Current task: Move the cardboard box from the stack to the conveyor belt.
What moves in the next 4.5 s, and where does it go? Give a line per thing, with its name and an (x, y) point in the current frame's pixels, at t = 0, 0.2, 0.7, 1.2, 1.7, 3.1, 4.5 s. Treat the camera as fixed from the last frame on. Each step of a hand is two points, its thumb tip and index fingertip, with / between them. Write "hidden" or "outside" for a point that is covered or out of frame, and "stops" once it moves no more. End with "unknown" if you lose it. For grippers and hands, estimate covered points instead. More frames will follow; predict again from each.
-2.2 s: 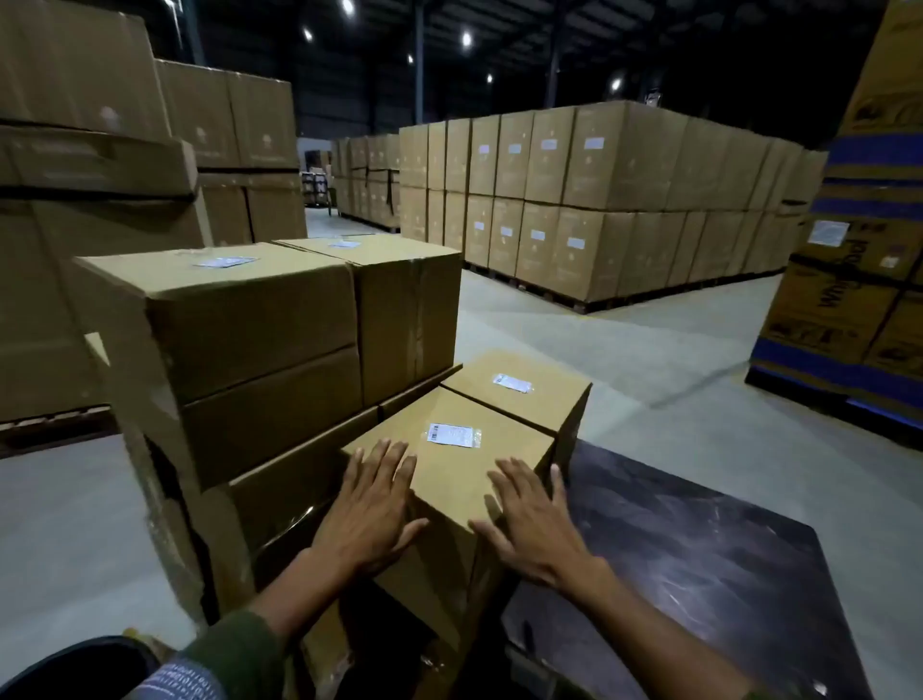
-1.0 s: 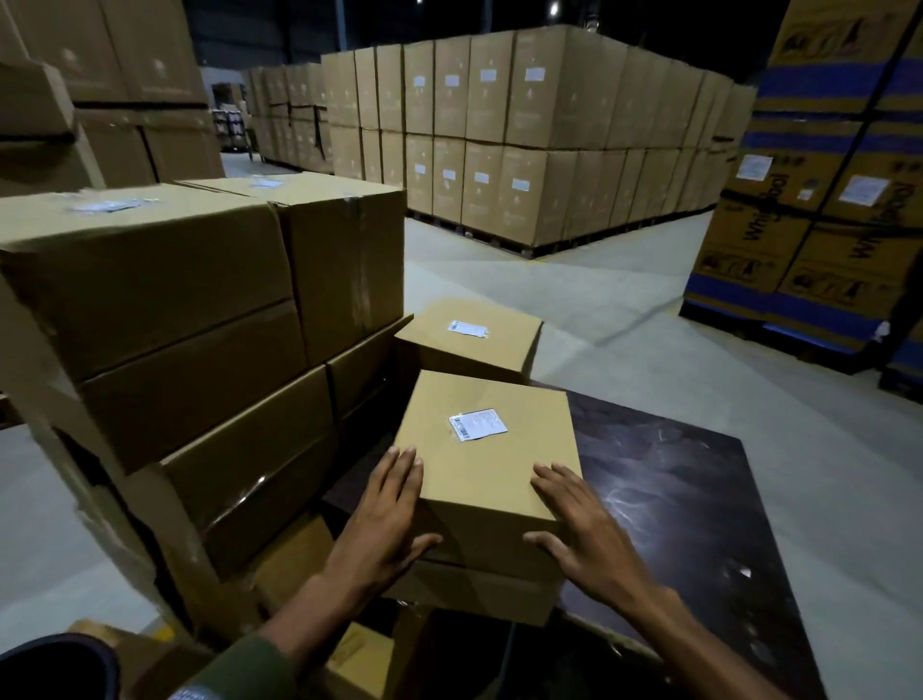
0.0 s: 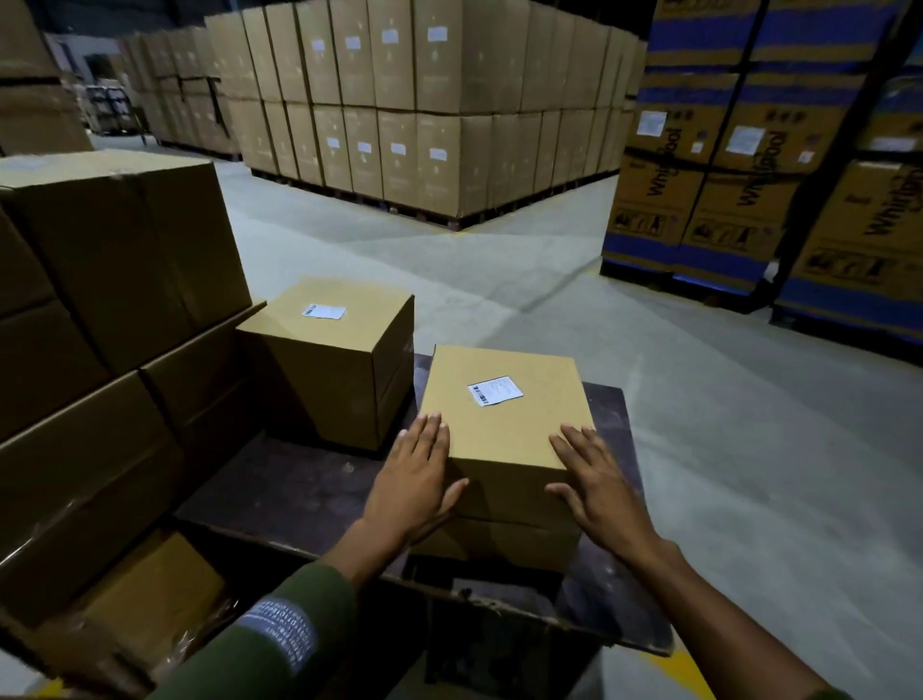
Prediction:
plain cardboard box: (502, 450) (494, 425) (480, 398) (492, 396) stops
white barcode label: (495, 391) (495, 391) (495, 391) (495, 367) (493, 369) (510, 344) (491, 346)
left hand: (466, 476)/(442, 423) (462, 446)/(443, 396) (449, 389)/(440, 375) (449, 393)/(433, 379) (449, 396)/(434, 378) (447, 402)/(433, 382) (438, 397)/(429, 389)
right hand: (551, 482)/(555, 435) (543, 457)/(549, 415) (522, 419)/(534, 400) (496, 352)/(498, 345) (491, 366)/(486, 349) (506, 333)/(510, 350) (493, 334)/(494, 345)

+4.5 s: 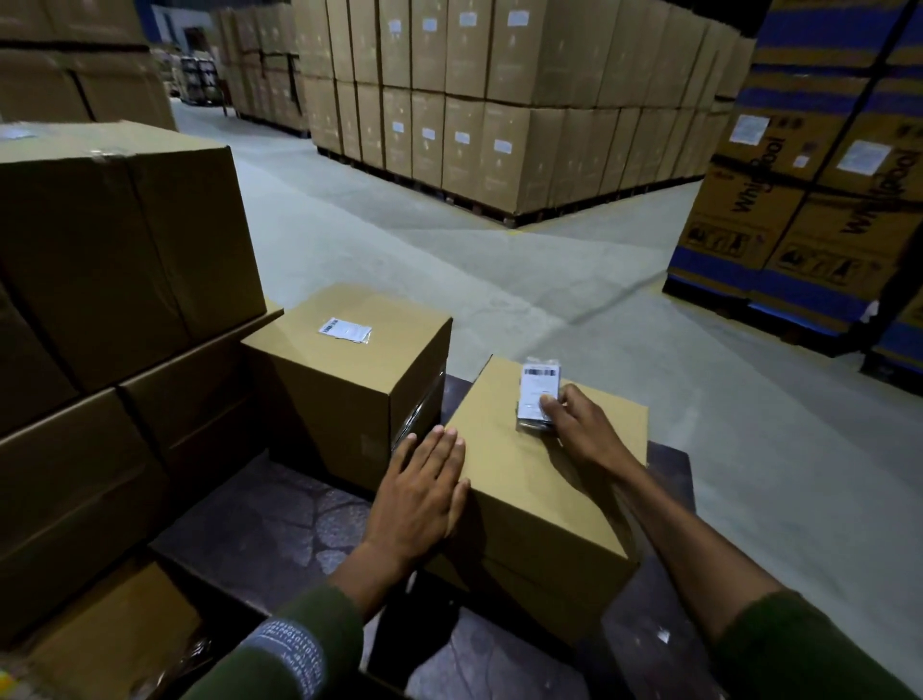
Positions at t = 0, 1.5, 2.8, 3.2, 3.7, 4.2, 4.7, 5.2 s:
plain cardboard box: (537, 494) (528, 496) (528, 496) (528, 496) (528, 496) (528, 496) (535, 491) (588, 471)
white barcode label: (538, 393) (292, 446) outside outside outside hidden hidden hidden
left hand: (462, 473)/(454, 451) (116, 605)/(98, 554) outside outside outside (306, 674)/(289, 578) (441, 520)/(464, 459) (495, 456)/(540, 422)
right hand: (544, 397)/(543, 409) (258, 490)/(256, 480) outside outside outside (419, 604)/(414, 583) (574, 556)/(613, 495) (653, 529)/(665, 465)

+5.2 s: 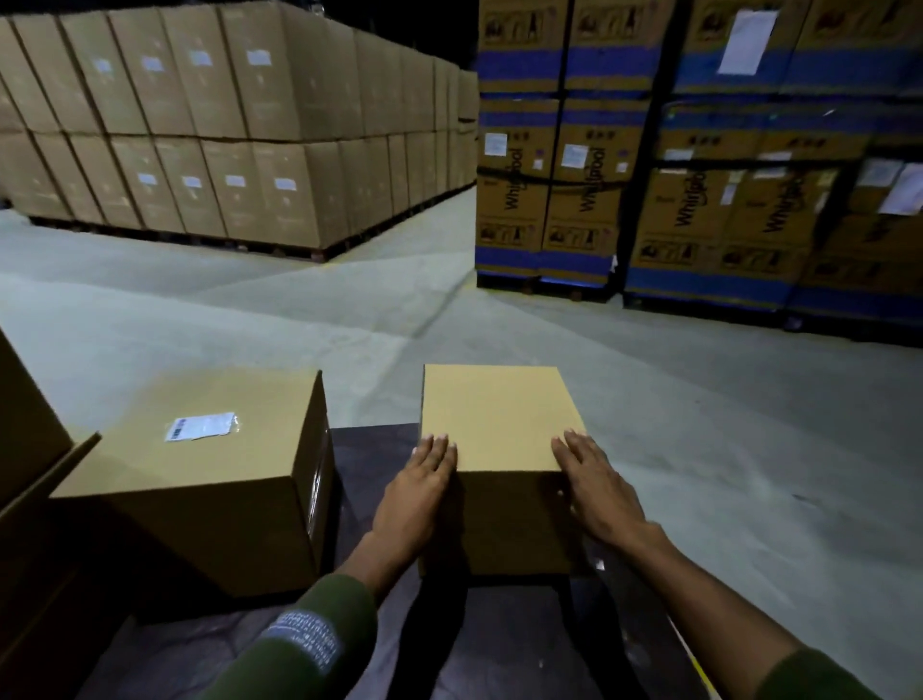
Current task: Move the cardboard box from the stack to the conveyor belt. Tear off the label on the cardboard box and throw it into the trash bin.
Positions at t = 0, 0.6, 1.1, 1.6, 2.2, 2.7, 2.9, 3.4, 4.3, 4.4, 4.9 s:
plain cardboard box: (500, 462) (537, 419) (543, 406) stops
plain cardboard box: (209, 483) (209, 483) (209, 483) (209, 483) (209, 483) (209, 483) (209, 483) (209, 483) (269, 490) (270, 495) (349, 536)
left hand: (423, 487)/(452, 438) (489, 431)/(505, 388) (498, 420)/(512, 379) (497, 412)/(513, 373) (497, 409)/(513, 370) (490, 447)/(476, 399) (438, 477)/(423, 430) (260, 558)/(239, 498) (212, 538)/(173, 474) (213, 540)/(172, 477) (301, 590)/(251, 514)
right hand: (570, 485)/(559, 430) (594, 431)/(591, 387) (600, 420)/(594, 378) (596, 413)/(592, 372) (592, 413)/(590, 372) (568, 405)/(578, 370) (522, 425)/(521, 396) (369, 494)/(364, 470) (328, 487)/(327, 433) (328, 491)/(326, 436) (411, 556)/(415, 491)

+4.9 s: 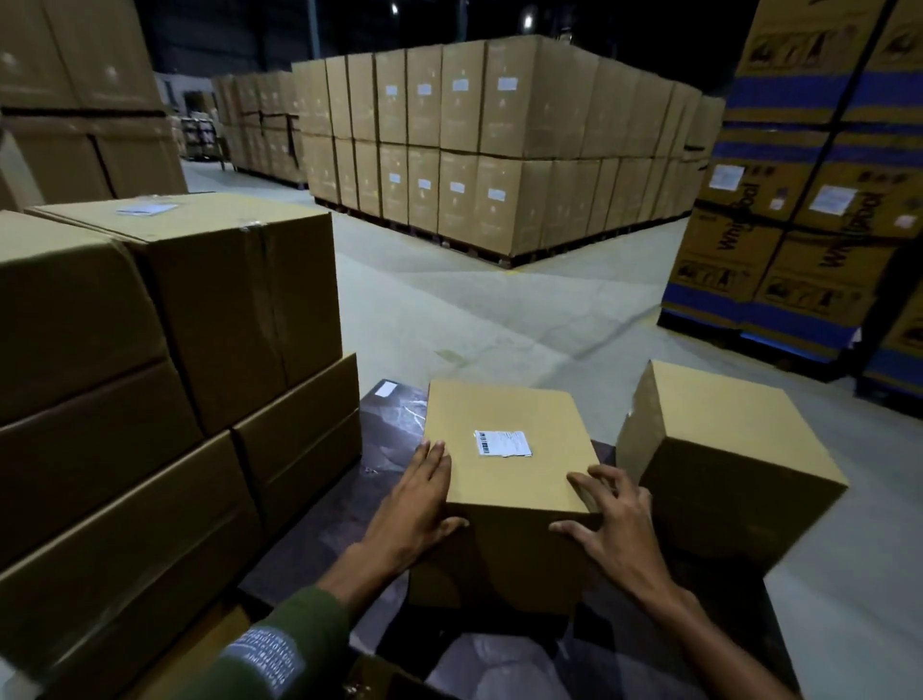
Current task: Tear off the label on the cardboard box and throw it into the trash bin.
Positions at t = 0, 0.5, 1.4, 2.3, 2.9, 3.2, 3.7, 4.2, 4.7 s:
plain cardboard box: (502, 494) (525, 538) (532, 537) (532, 540) (533, 542) (534, 541) (535, 541) (526, 543) (535, 541)
white barcode label: (502, 443) (502, 443) (513, 474) (514, 470) (512, 465) (511, 454) (512, 435) (502, 453) (533, 478)
left hand: (467, 512)/(447, 440) (483, 582)/(455, 498) (462, 597)/(442, 515) (476, 569)/(445, 514) stops
right hand: (555, 529)/(572, 478) (595, 579)/(605, 522) (514, 496)/(510, 465) (510, 483)/(514, 463) (511, 460)/(515, 461) (504, 449)/(517, 450) (521, 438)/(528, 439) (511, 448)/(517, 465) (542, 472)/(553, 491)

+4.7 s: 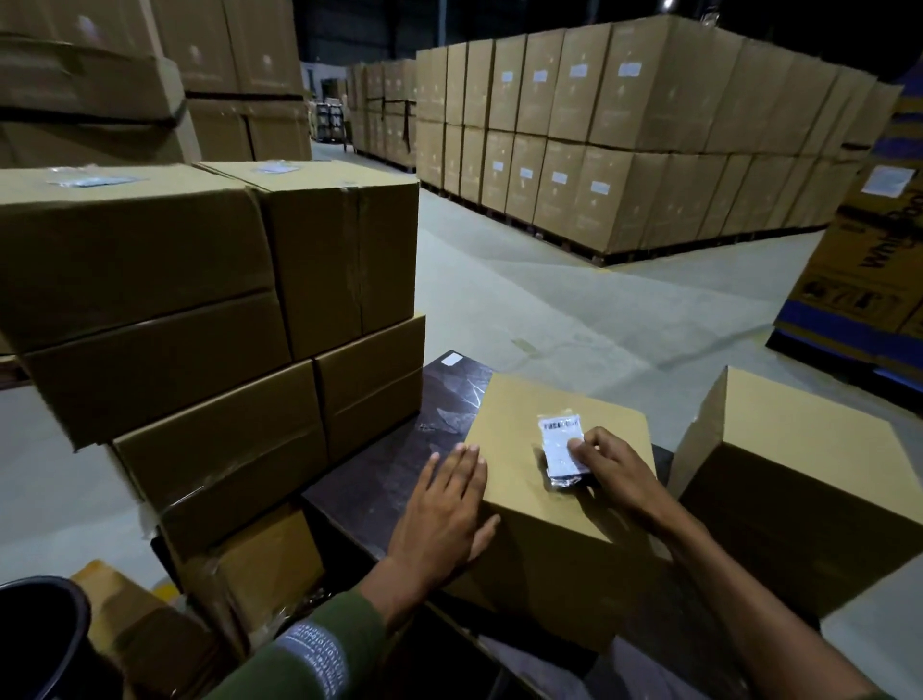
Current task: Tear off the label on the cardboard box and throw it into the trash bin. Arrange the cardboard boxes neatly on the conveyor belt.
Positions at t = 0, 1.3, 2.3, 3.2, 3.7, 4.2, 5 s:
white barcode label: (562, 446) (548, 438) (83, 564) outside outside outside hidden
left hand: (492, 517)/(476, 463) (495, 513)/(472, 463) outside outside outside (180, 662)/(159, 578) (494, 543)/(500, 470)
right hand: (571, 441)/(579, 461) (573, 441)/(572, 450) outside outside (13, 654)/(22, 643) (244, 592)/(250, 552) (584, 539)/(606, 479)

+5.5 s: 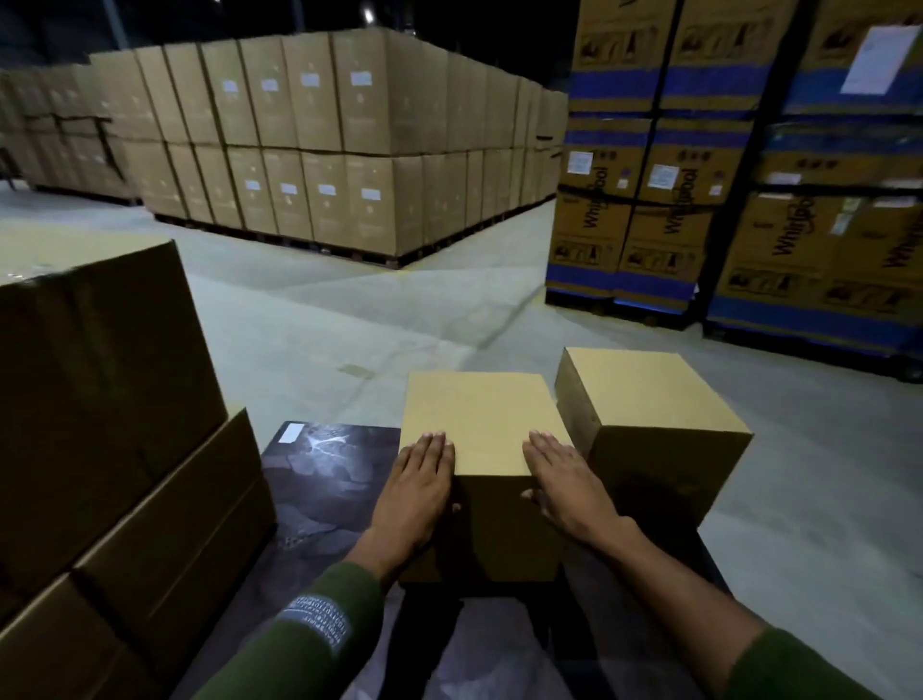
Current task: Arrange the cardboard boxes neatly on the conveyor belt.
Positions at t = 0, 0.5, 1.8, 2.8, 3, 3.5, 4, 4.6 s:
plain cardboard box: (646, 430) (646, 430) (659, 422) (639, 405) hidden hidden hidden hidden
plain cardboard box: (482, 469) (492, 422) (540, 400) (555, 412) (555, 412) hidden hidden hidden
left hand: (456, 496)/(448, 436) (475, 456)/(465, 395) (491, 451)/(484, 394) (378, 446)/(338, 398) (250, 515)/(191, 458) unknown
right hand: (525, 484)/(524, 431) (522, 443)/(527, 407) (632, 403)/(628, 397) (445, 393)/(434, 378) (325, 429)/(310, 404) outside outside outside

